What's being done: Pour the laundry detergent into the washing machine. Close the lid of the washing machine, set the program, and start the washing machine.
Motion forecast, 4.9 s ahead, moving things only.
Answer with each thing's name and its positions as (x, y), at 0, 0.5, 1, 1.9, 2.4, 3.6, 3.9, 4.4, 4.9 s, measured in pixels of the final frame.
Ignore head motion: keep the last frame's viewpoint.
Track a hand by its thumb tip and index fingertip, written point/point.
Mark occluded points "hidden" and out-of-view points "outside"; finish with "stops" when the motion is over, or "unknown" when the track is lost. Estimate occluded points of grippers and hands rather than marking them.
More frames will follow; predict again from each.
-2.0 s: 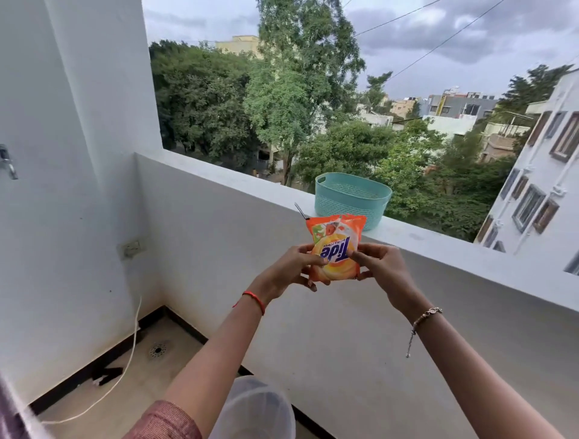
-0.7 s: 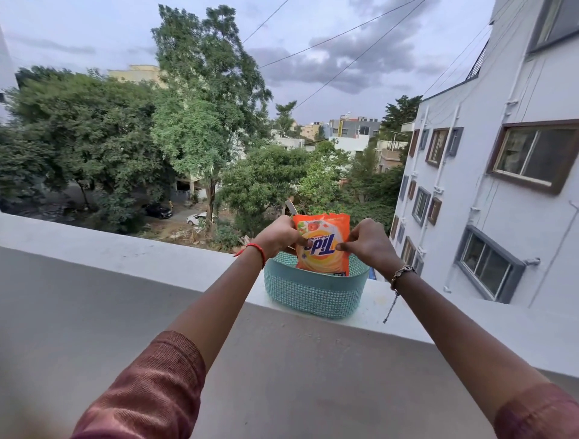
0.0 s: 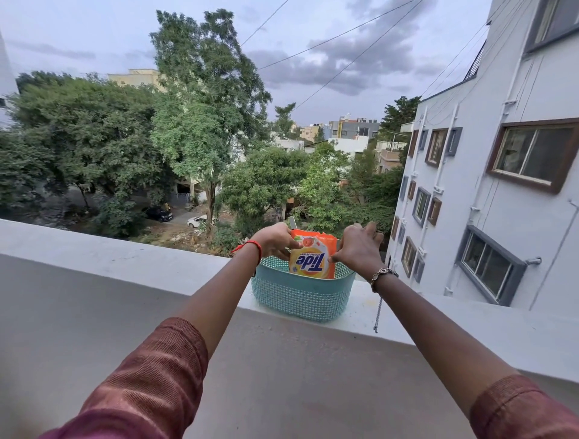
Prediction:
orange Tide detergent packet: (312, 256) (322, 261) (355, 303) hidden hidden hidden hidden hidden hidden
left hand: (301, 246)/(300, 247) (286, 232)/(287, 230) outside unknown
right hand: (326, 256)/(342, 248) (326, 243)/(331, 245) outside unknown

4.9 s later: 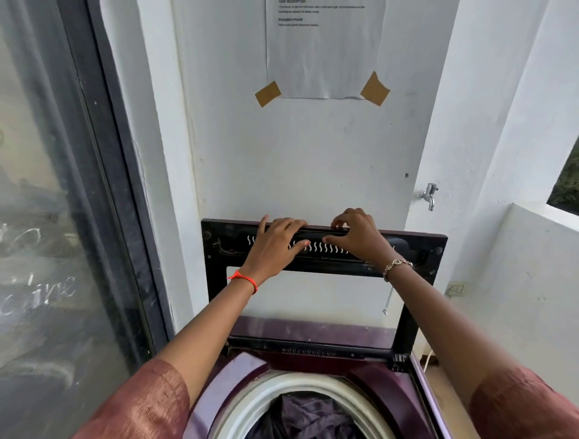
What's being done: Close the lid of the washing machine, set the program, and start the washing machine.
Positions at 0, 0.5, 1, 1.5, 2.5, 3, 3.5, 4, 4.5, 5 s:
maroon washing machine lid with glass window: (318, 290) (324, 319) (320, 391) (313, 417) (316, 434) stops
left hand: (307, 238)/(304, 222) (309, 318)/(304, 289) outside outside outside outside outside outside outside outside
right hand: (322, 236)/(333, 229) (328, 329)/(341, 307) outside outside outside outside outside outside outside outside

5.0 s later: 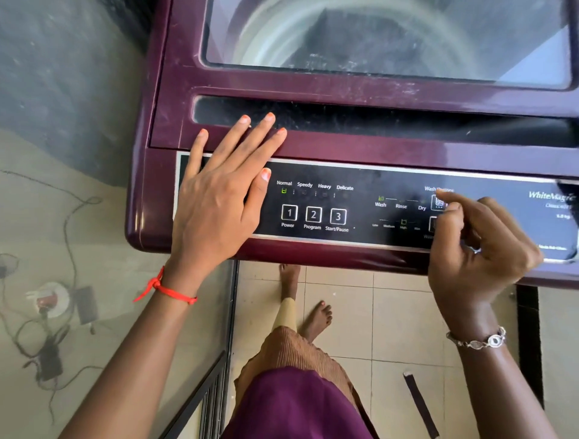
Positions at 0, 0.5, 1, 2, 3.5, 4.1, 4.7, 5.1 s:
left hand: (260, 163)/(277, 123) (261, 170)/(274, 131) (259, 168)/(272, 132) (269, 169)/(282, 128) (306, 175)/(319, 134) (323, 181)/(334, 142) (339, 209)/(342, 173) (339, 224)/(343, 188)
right hand: (460, 200)/(435, 192) (458, 207)/(435, 206) (455, 207)/(442, 243) (461, 207)/(454, 235) (396, 224)/(387, 227) (407, 234)/(403, 229) (424, 272)/(419, 268) (442, 296)/(423, 289)

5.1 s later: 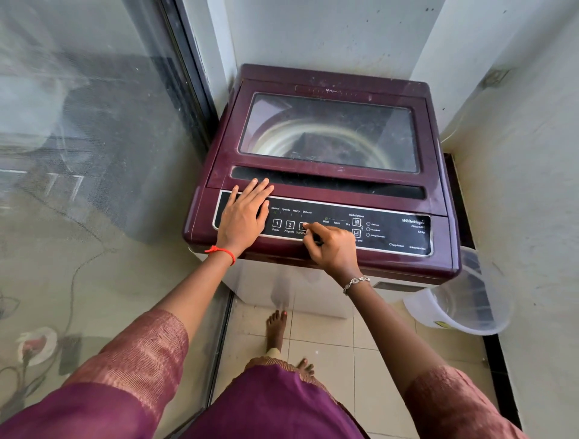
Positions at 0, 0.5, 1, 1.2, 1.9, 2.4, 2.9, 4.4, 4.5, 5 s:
left hand: (266, 201)/(270, 186) (272, 172)/(277, 169) (278, 154)/(283, 138) (276, 149)/(282, 137) (273, 143)/(278, 132) (275, 140)/(278, 130) (276, 137)/(280, 127) (278, 139)/(280, 124) stops
right hand: (309, 228)/(307, 233) (320, 198)/(326, 212) (330, 164)/(337, 154) (324, 157)/(334, 142) (318, 148)/(333, 134) (319, 145)/(333, 134) (321, 143)/(335, 132) (325, 144)/(338, 129) (325, 143)/(339, 128) (332, 144)/(346, 127)

